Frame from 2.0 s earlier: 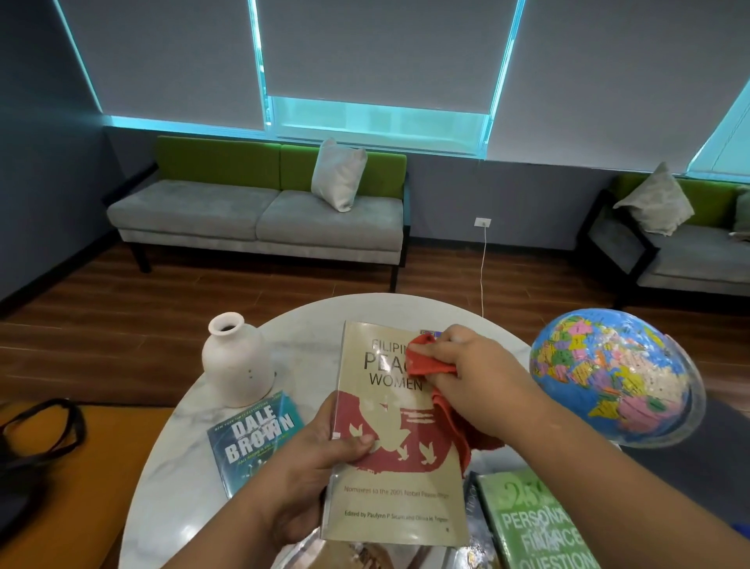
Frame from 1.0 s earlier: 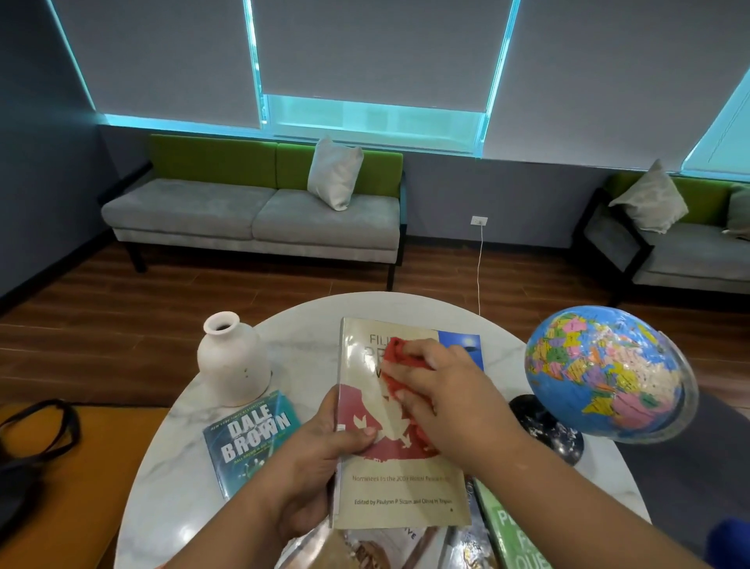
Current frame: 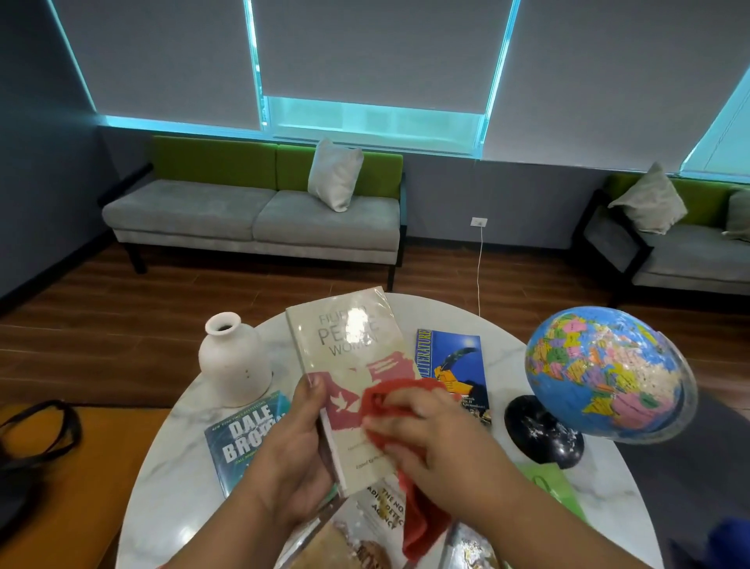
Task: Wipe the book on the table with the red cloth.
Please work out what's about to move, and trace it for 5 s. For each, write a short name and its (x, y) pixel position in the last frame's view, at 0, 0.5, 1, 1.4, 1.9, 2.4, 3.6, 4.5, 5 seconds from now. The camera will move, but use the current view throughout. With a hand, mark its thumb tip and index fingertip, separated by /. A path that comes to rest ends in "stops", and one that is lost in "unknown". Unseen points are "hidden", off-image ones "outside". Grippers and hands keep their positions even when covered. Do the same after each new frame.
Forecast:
red cloth: (412, 452) (413, 408) (409, 427) (393, 391) (388, 380) (389, 393) (379, 411) (474, 436) (479, 466)
cream Filipino Peace Women book: (357, 387) (348, 378) (372, 400) (394, 411) (399, 427) (344, 374) (351, 374) (353, 376) (435, 378)
left hand: (322, 375)/(355, 363) (314, 370)/(340, 355) (364, 400)/(368, 369) (379, 416)/(377, 373) (388, 423)/(384, 385) (335, 385)/(335, 355) (305, 363)/(351, 360) (302, 355)/(339, 356) (400, 411)/(412, 392)
right hand: (379, 443)/(356, 420) (402, 412)/(386, 383) (367, 384)/(350, 360) (355, 376)/(331, 352) (352, 361)/(328, 333) (362, 436)/(342, 403) (360, 469)/(332, 443) (462, 372)/(461, 393) (469, 426)/(459, 410)

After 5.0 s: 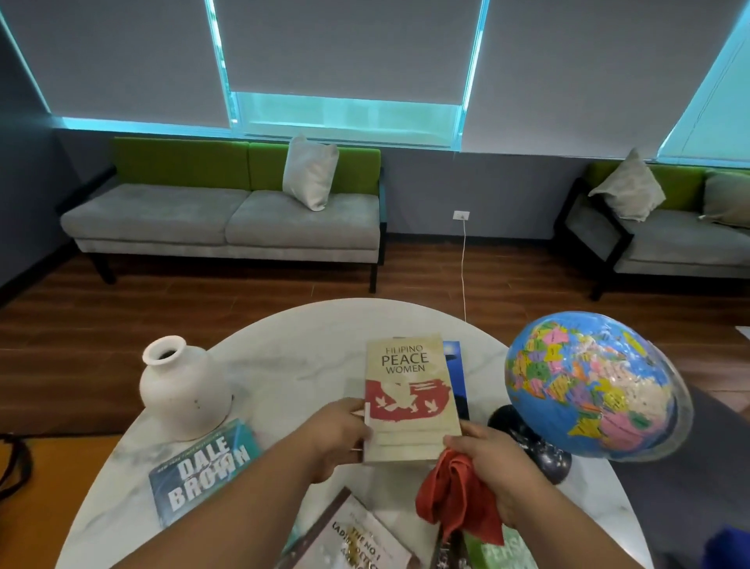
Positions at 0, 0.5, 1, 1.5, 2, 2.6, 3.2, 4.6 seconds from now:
red cloth: (457, 496) (459, 470) (456, 474) (443, 531) outside outside outside outside
cream Filipino Peace Women book: (409, 397) (428, 385) stops
left hand: (370, 438)/(383, 415) (396, 416)/(410, 400) (390, 425)/(390, 397) (301, 544)/(311, 507) outside outside outside outside
right hand: (446, 450)/(435, 433) (453, 432)/(443, 417) (447, 428)/(451, 411) (430, 479)/(429, 479) outside outside outside outside

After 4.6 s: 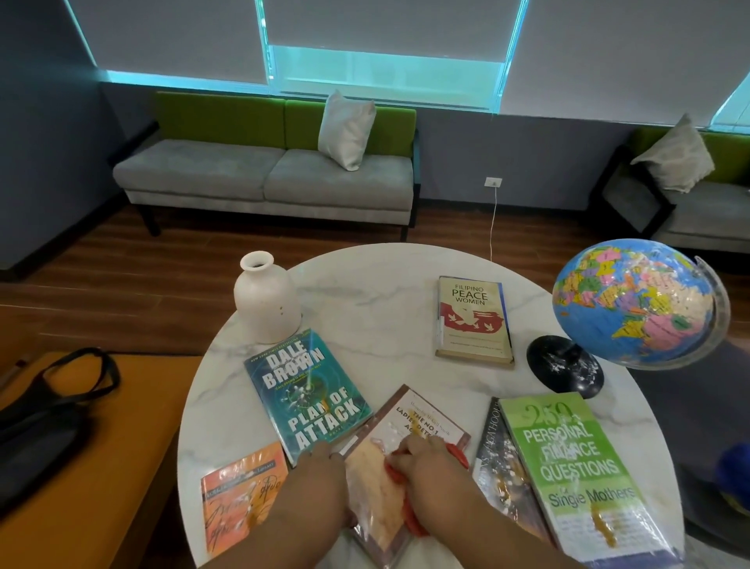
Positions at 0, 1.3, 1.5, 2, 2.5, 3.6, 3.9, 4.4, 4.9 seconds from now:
red cloth: (412, 490) (406, 495) (408, 489) (408, 488) (401, 502) (437, 520) (448, 515) (441, 488) (435, 471)
left hand: (354, 511)/(340, 457) (349, 512)/(339, 461) (351, 511)/(339, 461) (349, 511)/(339, 460) (349, 507)/(340, 461) (347, 505)/(337, 468) (346, 505)/(337, 471) (343, 504)/(339, 471) (337, 499)/(336, 471)
right hand: (401, 478)/(379, 448) (400, 471)/(381, 435) (403, 462)/(389, 434) (401, 441)/(394, 437) (391, 467)/(374, 438) (420, 487)/(397, 452) (433, 465)/(412, 443) (425, 439)/(415, 414) (418, 426)/(404, 399)

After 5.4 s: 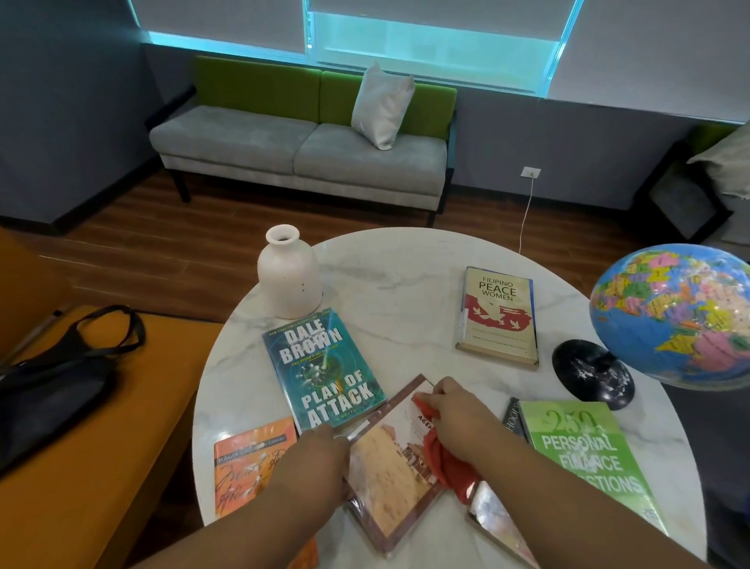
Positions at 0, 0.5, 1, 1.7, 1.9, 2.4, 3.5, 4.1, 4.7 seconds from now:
red cloth: (445, 460) (441, 461) (415, 484) (484, 490) (467, 449) (387, 458) (426, 471) (429, 497) (457, 508)
left hand: (341, 478)/(343, 452) (340, 475)/(343, 450) (343, 473)/(349, 448) (350, 479)/(353, 449) (343, 470)/(352, 452) (337, 462)/(351, 449) (324, 458)/(335, 444) (328, 464)/(334, 445) (327, 463)/(335, 446)
right hand: (424, 412)/(414, 392) (409, 463)/(383, 419) (404, 522)/(358, 484) (468, 432)/(451, 402) (425, 474)/(402, 434) (350, 503)/(340, 473) (408, 412)/(390, 387) (402, 445)/(388, 418) (439, 466)/(425, 415)

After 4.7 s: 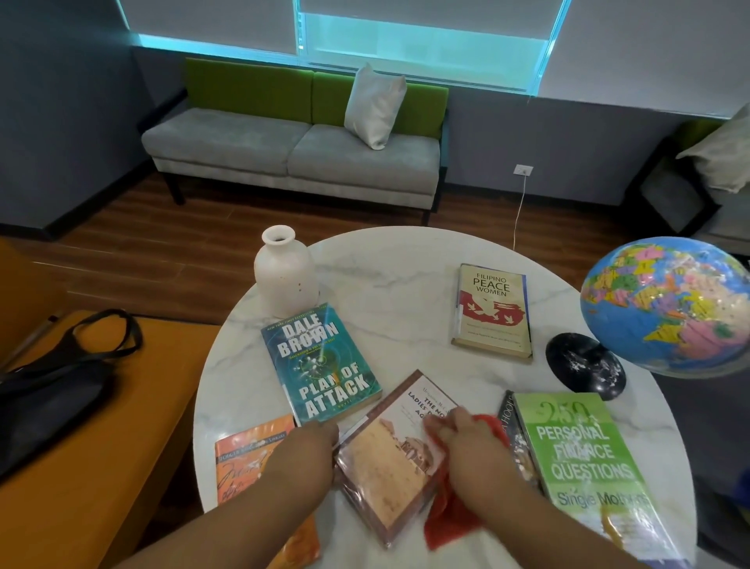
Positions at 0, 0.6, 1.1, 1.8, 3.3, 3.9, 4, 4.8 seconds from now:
red cloth: (455, 499) (457, 490) (457, 489) (439, 506) (424, 449) (436, 438) (453, 428) (470, 441)
brown-edged Ladies' Detective Agency book: (402, 454) (400, 455) (402, 454) (402, 458) (422, 378) (442, 345) (429, 349) (413, 326)
left hand: (326, 459)/(335, 442) (328, 457)/(335, 444) (333, 465)/(335, 443) (327, 456)/(335, 445) (385, 390)/(396, 378) (390, 385)/(391, 369) (385, 375)/(383, 360) (361, 355)/(372, 343)
right hand: (437, 459)/(422, 409) (450, 451)/(447, 405) (438, 432)/(441, 418) (429, 473)/(407, 425) (406, 379)/(399, 362) (417, 414)/(400, 378) (446, 374)/(444, 364) (457, 391)/(449, 387)

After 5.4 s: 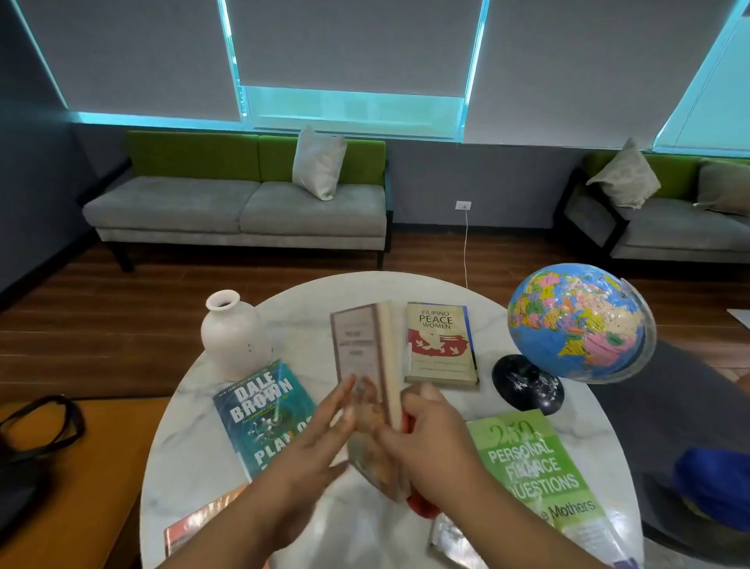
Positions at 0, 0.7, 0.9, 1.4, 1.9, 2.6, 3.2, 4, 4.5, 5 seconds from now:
red cloth: (418, 487) (391, 466) (370, 456) (431, 429) (465, 429) (462, 416) (410, 453) (408, 499) (396, 467) (390, 473)
brown-edged Ladies' Detective Agency book: (370, 397) (361, 424) (346, 401) (418, 352) (439, 356) (439, 338) stops
teal Dale Brown book: (268, 420) (268, 420) (268, 420) (268, 420) (268, 420) (268, 420) (285, 420) (324, 441) (352, 454) (352, 454)
left hand: (365, 404)/(359, 371) (334, 404)/(359, 386) (329, 380)/(347, 369) (387, 397)/(373, 395) (415, 374)/(420, 366) (409, 368)/(410, 349) (290, 401)/(292, 391) (298, 470)/(308, 457) (345, 500)/(314, 435) (342, 497)/(313, 433)
right hand: (370, 420)/(378, 419) (362, 420)/(352, 383) (341, 512)/(349, 401) (434, 380)/(443, 367) (458, 385)/(474, 365) (459, 372)/(461, 358) (391, 433)/(388, 400) (389, 490)/(373, 451) (376, 482)/(378, 449) (384, 477)/(369, 457)

